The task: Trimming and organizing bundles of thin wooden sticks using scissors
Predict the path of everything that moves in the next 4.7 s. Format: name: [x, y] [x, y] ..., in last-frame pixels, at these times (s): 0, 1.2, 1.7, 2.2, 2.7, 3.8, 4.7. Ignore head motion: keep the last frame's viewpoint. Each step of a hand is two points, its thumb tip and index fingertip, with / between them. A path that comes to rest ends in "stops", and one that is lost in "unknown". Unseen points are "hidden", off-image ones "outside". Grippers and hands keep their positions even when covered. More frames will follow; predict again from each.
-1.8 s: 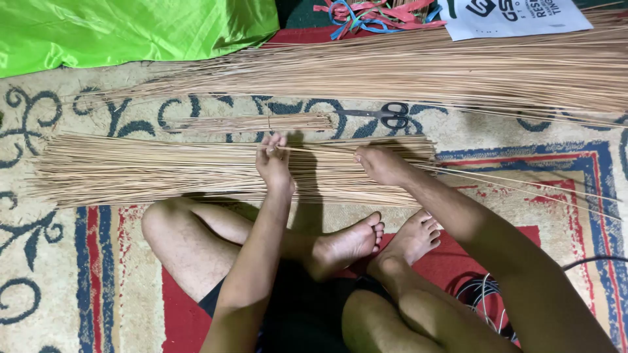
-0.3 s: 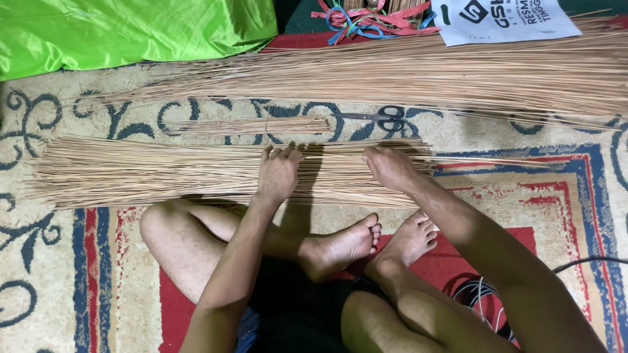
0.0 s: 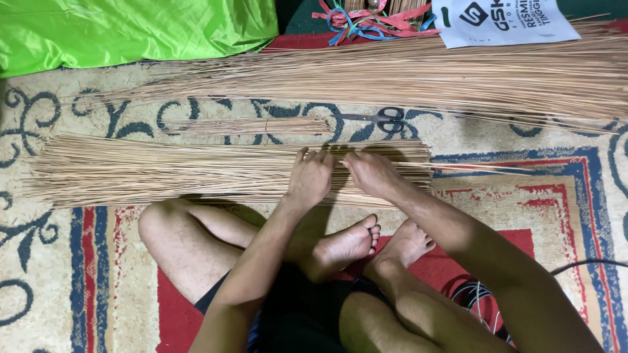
left hand: [331, 168]/[329, 166] [308, 169]/[308, 169] [306, 174]/[306, 173] [309, 176]/[307, 169] [264, 132]/[261, 128] [272, 105]/[274, 103] [272, 99]/[274, 100]
right hand: [351, 168]/[352, 169] [365, 171]/[364, 170] [373, 172]/[371, 168] [374, 174]/[373, 169] [368, 164]/[369, 158] [332, 141]/[333, 135] [319, 122]/[321, 116]

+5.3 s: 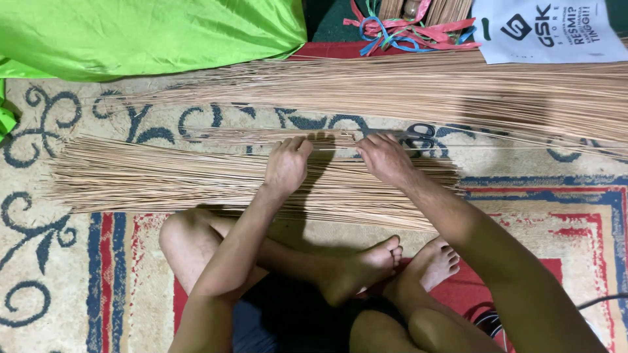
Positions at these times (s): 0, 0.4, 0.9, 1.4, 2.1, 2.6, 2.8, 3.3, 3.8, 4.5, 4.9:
long thin wooden stick: [348, 147] [367, 155] [373, 163] [363, 168] [337, 171] [309, 168] [314, 173] [313, 171] [318, 167] [317, 151] [316, 149]
left hand: [304, 154]/[308, 153] [306, 163]/[307, 161] [324, 167]/[328, 168] [357, 174]/[354, 174] [354, 177]/[353, 180] [319, 174]/[316, 173] [342, 181]/[340, 181] [376, 177]/[377, 176] [383, 175]/[385, 174] [374, 156]/[376, 156] [379, 152]/[381, 153]
right hand: [360, 152]/[359, 148] [381, 159]/[381, 158] [396, 167]/[397, 166] [378, 175]/[376, 171] [382, 179]/[381, 177] [412, 179]/[412, 177] [400, 188]/[400, 187] [457, 187]/[454, 184] [464, 188]/[460, 180] [484, 166]/[488, 160] [485, 157]/[489, 150]

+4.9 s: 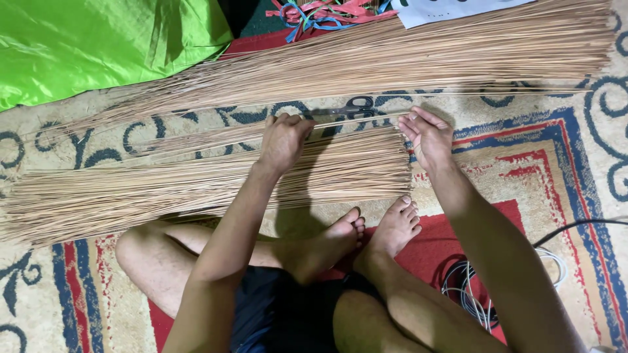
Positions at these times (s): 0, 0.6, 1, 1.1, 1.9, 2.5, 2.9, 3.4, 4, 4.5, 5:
long thin wooden stick: [250, 138] [250, 155] [249, 158] [249, 159] [266, 169] [281, 166] [306, 157] [335, 153] [371, 147] [390, 152] [410, 147]
left hand: [310, 130]/[314, 131] [310, 140]/[313, 143] [309, 139]/[311, 144] [309, 140]/[309, 146] [320, 163]/[320, 162] [312, 174]/[313, 176] [288, 167]/[295, 169] [282, 169]/[289, 166] [281, 168]/[289, 166] [305, 168]/[312, 166] [293, 168]/[301, 165]
right hand: [411, 116]/[414, 108] [405, 116]/[413, 107] [404, 117]/[412, 108] [404, 117]/[412, 108] [342, 159]/[342, 159] [338, 168]/[334, 165] [362, 164]/[355, 158] [364, 159]/[361, 155] [354, 156]/[352, 155] [337, 164]/[334, 161] [362, 157]/[359, 155]

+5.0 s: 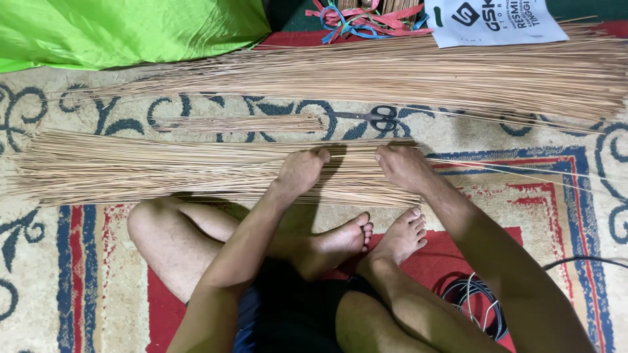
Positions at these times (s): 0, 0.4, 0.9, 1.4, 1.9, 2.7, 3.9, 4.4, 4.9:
black-handled scissors: [370, 117] [370, 117] [370, 117] [370, 117] [370, 117] [371, 122] [295, 119] [290, 111] [293, 112]
long thin wooden stick: [432, 161] [429, 168] [425, 172] [410, 156] [413, 160] [419, 158] [354, 160] stops
left hand: [314, 165]/[322, 163] [318, 169]/[326, 167] [310, 170]/[316, 169] [248, 130]/[254, 117] [293, 130]/[290, 116] [288, 136]/[289, 127] stops
right hand: [383, 164]/[380, 162] [357, 164]/[351, 162] [335, 171]/[327, 167] [332, 148]/[330, 153] [324, 139]/[320, 148] [381, 132]/[381, 121] [303, 134]/[319, 122] [297, 121]/[314, 109] [301, 118]/[314, 108]

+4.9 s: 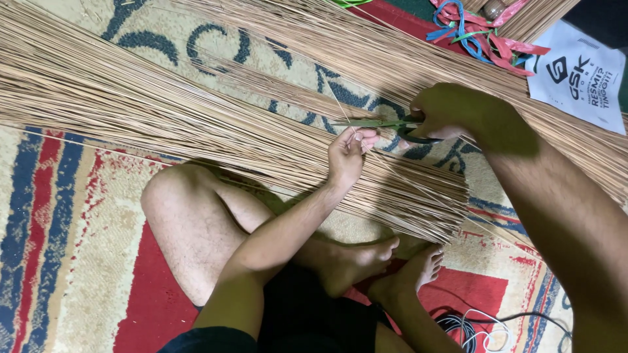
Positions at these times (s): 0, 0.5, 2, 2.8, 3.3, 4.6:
black-handled scissors: [399, 125] [389, 132] [428, 133] stops
long thin wooden stick: [432, 191] [433, 194] [470, 211] [460, 203] [440, 220] [331, 180]
left hand: [358, 136]/[364, 124] [356, 147]/[362, 136] [356, 145]/[362, 134] [285, 111]/[280, 99] [344, 187]/[344, 185] [355, 199]/[363, 195]
right hand: [409, 138]/[426, 131] [400, 148]/[413, 136] [437, 151]/[443, 139] [387, 168]/[382, 166] [376, 197]/[372, 190] [388, 206]/[389, 203]

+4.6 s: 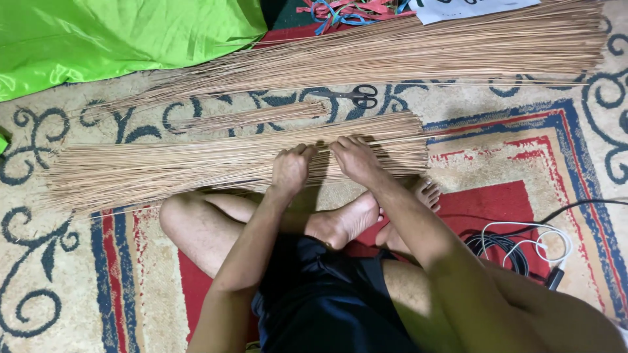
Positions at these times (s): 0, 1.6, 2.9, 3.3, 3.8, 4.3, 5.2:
long thin wooden stick: hidden hidden [311, 89] [316, 92] [309, 128] [301, 141] [294, 149]
left hand: [305, 159]/[312, 155] [250, 322]/[266, 316] [273, 93]/[271, 90] [275, 104]/[274, 104] [264, 145]/[259, 142] [282, 152]/[283, 150] [268, 156]/[271, 153]
right hand: [335, 153]/[334, 151] [356, 148]/[348, 137] [324, 104]/[323, 96] [304, 101]/[301, 93] [344, 131]/[344, 129] [341, 143]/[340, 140] [359, 149]/[359, 146]

